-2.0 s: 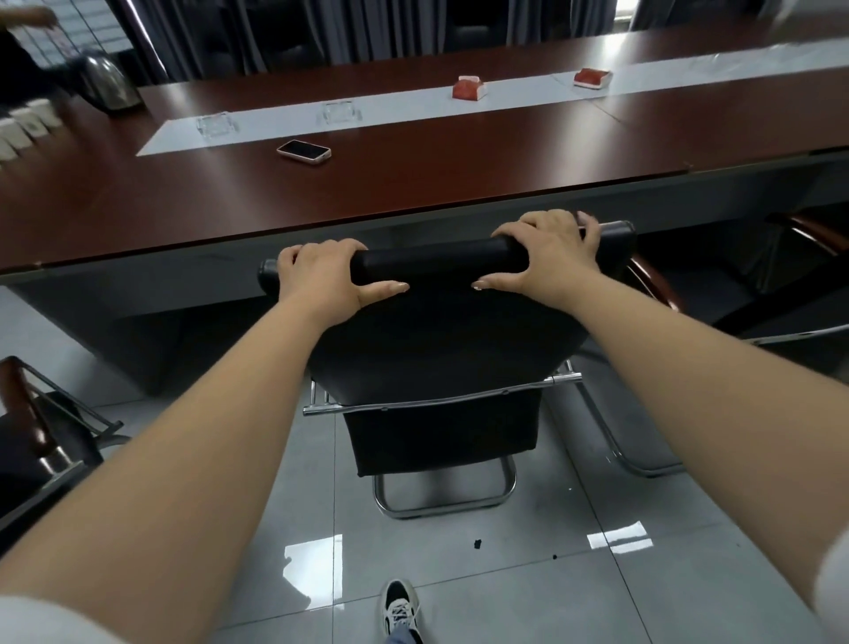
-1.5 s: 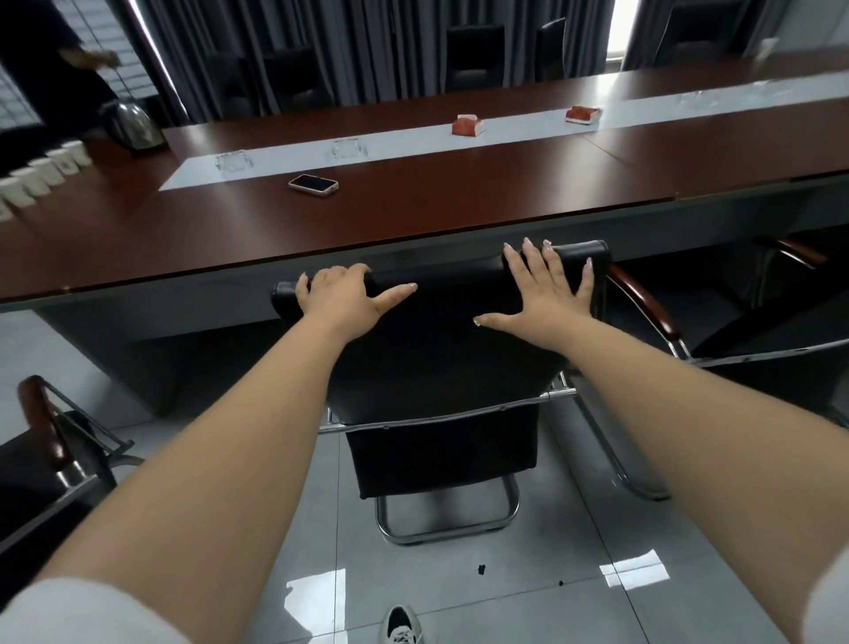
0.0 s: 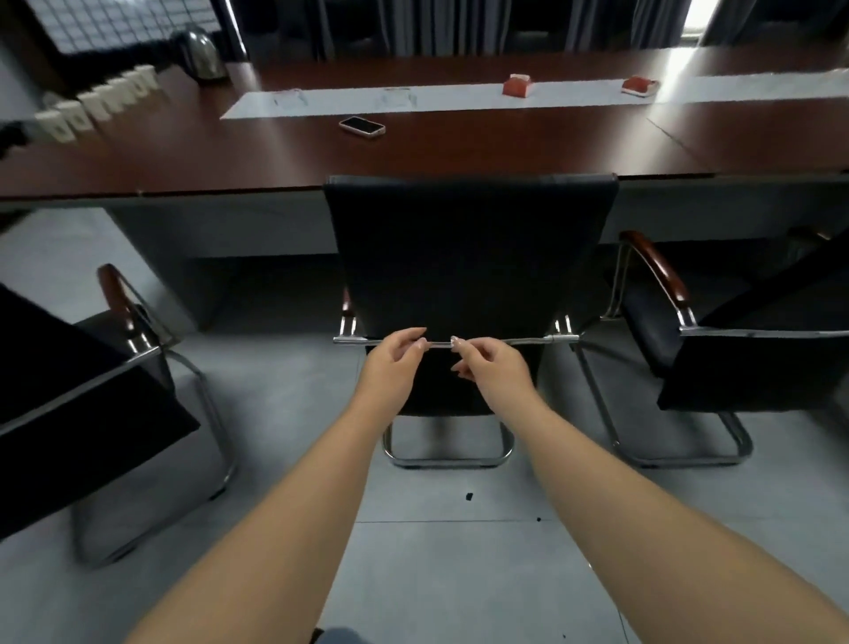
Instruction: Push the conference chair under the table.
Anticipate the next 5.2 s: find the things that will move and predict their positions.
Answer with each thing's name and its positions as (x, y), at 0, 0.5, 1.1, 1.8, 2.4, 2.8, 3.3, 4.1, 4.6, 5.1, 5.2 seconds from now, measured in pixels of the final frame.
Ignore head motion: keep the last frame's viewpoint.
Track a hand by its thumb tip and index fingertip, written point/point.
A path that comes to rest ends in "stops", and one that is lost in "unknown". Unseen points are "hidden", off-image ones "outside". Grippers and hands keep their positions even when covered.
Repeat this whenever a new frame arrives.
black conference chair with wooden armrests: (80, 405) (80, 405) (80, 405) (80, 405) (80, 405) (80, 405) (38, 441) (79, 405) (80, 403) (81, 409) (84, 409)
left hand: (422, 339)/(427, 326) (136, 346)/(157, 355) (91, 293)/(107, 302) (93, 235)/(108, 239) (60, 246)/(77, 247) (75, 267)/(91, 272) (92, 284)/(113, 309) (164, 287)/(179, 304) (172, 292)/(184, 306) (167, 302)/(182, 315) (168, 305)/(182, 317)
right hand: (451, 335)/(449, 347) (172, 335)/(176, 356) (119, 286)/(126, 306) (116, 230)/(129, 246) (81, 229)/(94, 235) (94, 247)/(107, 252) (91, 276)/(100, 288) (167, 278)/(171, 280) (177, 278)/(184, 286) (172, 296)/(173, 298) (172, 298)/(173, 296)

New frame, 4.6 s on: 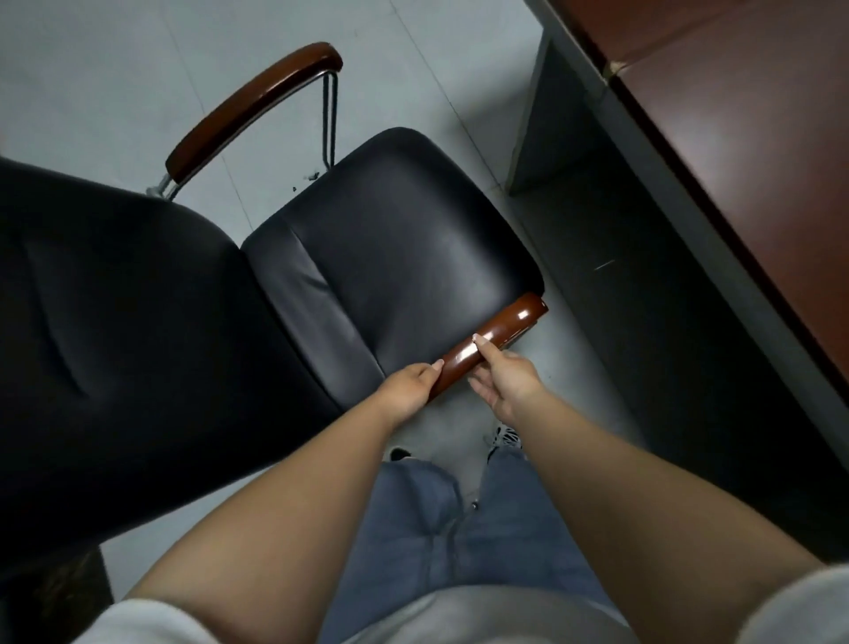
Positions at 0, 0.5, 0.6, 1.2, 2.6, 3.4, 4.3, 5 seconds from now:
black conference chair with wooden armrests: (279, 319) (271, 330) (275, 333) (302, 380) (260, 268) stops
left hand: (439, 358)/(439, 372) (409, 385)/(417, 398) (408, 388)/(413, 401) (433, 465)/(434, 470) outside outside outside outside
right hand: (472, 336)/(471, 342) (430, 369)/(428, 376) (427, 373)/(427, 382) (450, 447)/(453, 454) outside outside outside (42, 73)/(32, 99)

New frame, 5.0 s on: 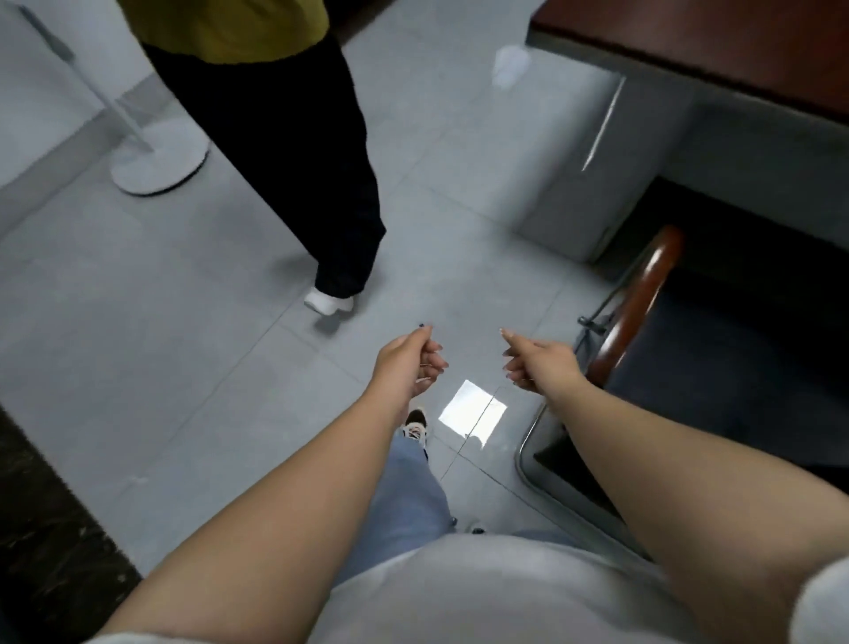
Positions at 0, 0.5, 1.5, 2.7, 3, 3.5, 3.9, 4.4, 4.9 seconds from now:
black conference chair with wooden armrests: (743, 385) (743, 385) (753, 422) (679, 378) (676, 373) (689, 399) stops
left hand: (430, 324)/(438, 346) (519, 195)/(518, 210) (691, 240)/(660, 258) (666, 197)/(648, 208) (647, 174)/(643, 173) (707, 100)/(709, 113) (679, 44)/(685, 70) (642, 52)/(636, 69) outside
right hand: (499, 328)/(503, 354) (597, 254)/(586, 273) (675, 260)/(656, 281) (651, 204)/(620, 224) (647, 199)/(624, 220) (739, 105)/(718, 106) (714, 52)/(693, 62) (704, 90)/(680, 92) outside

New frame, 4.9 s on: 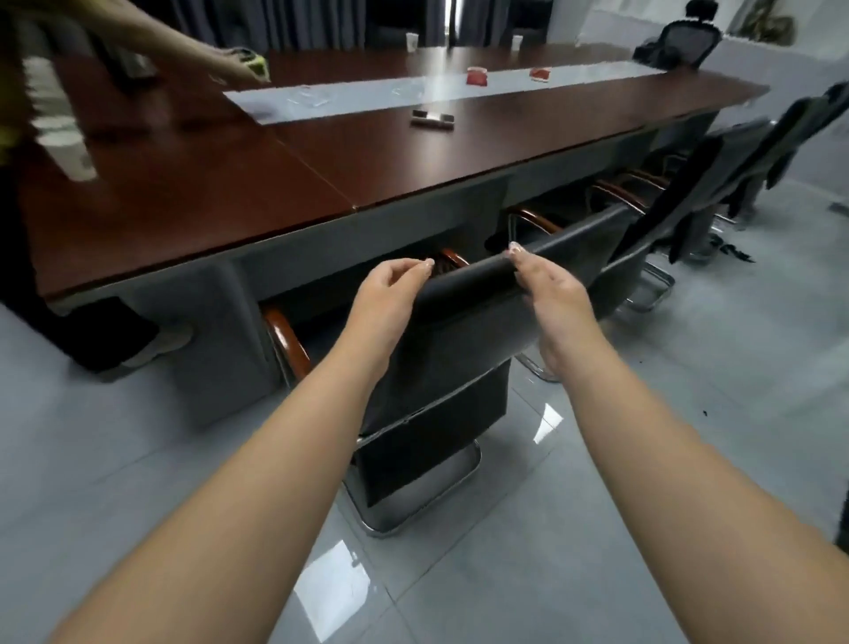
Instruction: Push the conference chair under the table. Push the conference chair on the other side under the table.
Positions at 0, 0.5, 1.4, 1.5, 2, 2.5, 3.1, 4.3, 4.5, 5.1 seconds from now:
black conference chair with wooden armrests: (444, 365) (455, 353) (482, 358) (487, 358) (500, 307) (516, 264) (531, 265) (572, 257) (580, 258) (628, 255)
left hand: (429, 256)/(432, 258) (538, 247)/(502, 238) (566, 276)/(488, 275) (563, 273)/(486, 269) (571, 200)/(502, 215) (565, 163)/(490, 168) (570, 176)/(501, 188) (585, 189)/(504, 204) (563, 192)/(514, 203) (684, 153)/(687, 158)
right hand: (509, 245)/(498, 256) (527, 232)/(515, 235) (609, 268)/(592, 247) (614, 266)/(595, 245) (586, 201)/(570, 182) (580, 162)/(558, 151) (581, 180)/(555, 165) (579, 193)/(566, 182) (584, 195)/(569, 181) (688, 164)/(691, 169)

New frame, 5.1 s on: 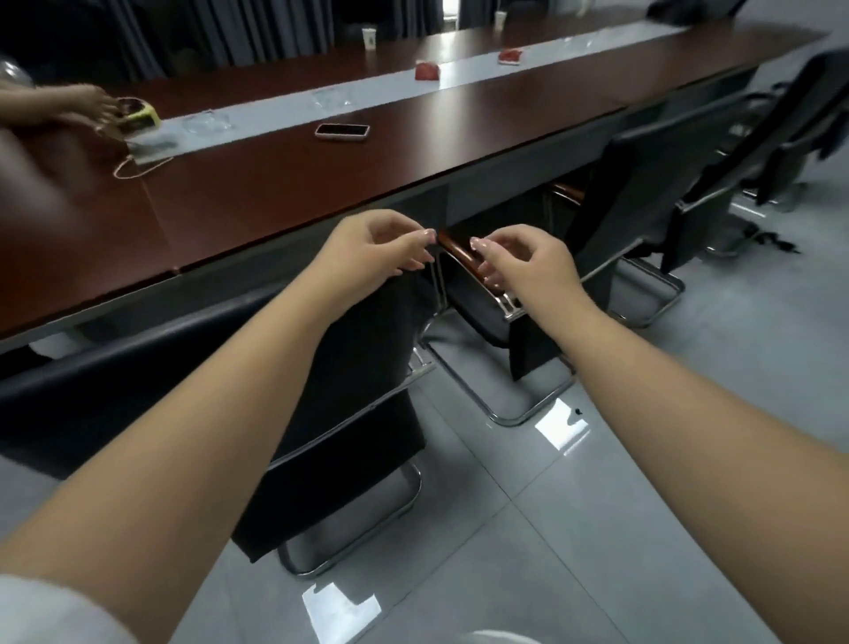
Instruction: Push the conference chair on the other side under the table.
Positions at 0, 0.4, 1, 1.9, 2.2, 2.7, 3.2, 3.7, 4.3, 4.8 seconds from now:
left hand: (434, 228)/(439, 237) (810, 212)/(805, 231) outside outside outside outside outside outside outside outside
right hand: (472, 237)/(476, 245) (825, 223)/(808, 246) outside outside outside outside outside outside outside outside

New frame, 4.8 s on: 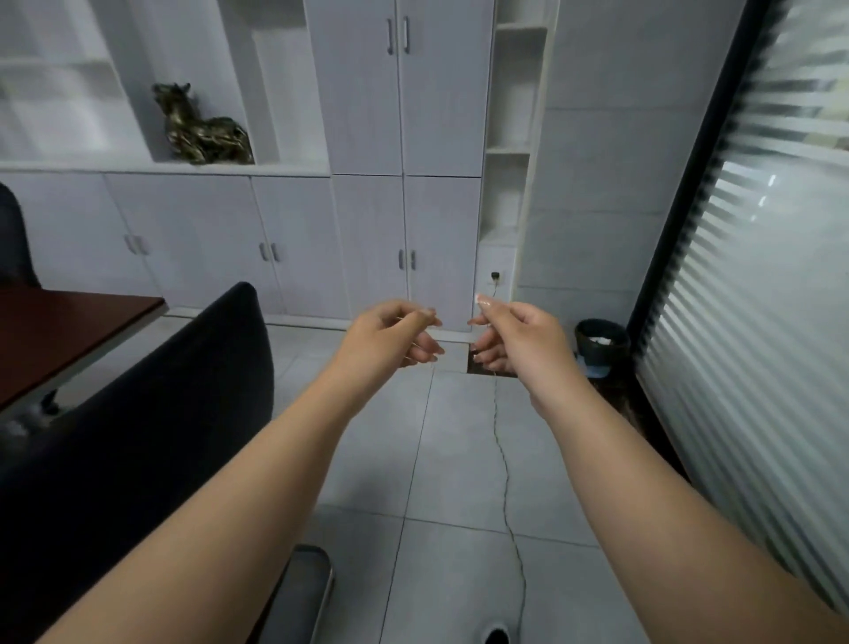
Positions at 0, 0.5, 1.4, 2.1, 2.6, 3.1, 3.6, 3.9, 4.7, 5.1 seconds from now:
left hand: (431, 306)/(442, 322) (397, 202)/(407, 207) (301, 166)/(308, 170) (221, 161)/(227, 161) (119, 147)/(126, 150) (56, 151)/(64, 155) outside outside outside outside
right hand: (476, 292)/(472, 318) (429, 195)/(427, 209) (310, 167)/(312, 174) (230, 160)/(234, 165) (136, 148)/(139, 153) (73, 148)/(81, 154) outside/(13, 158) outside outside outside

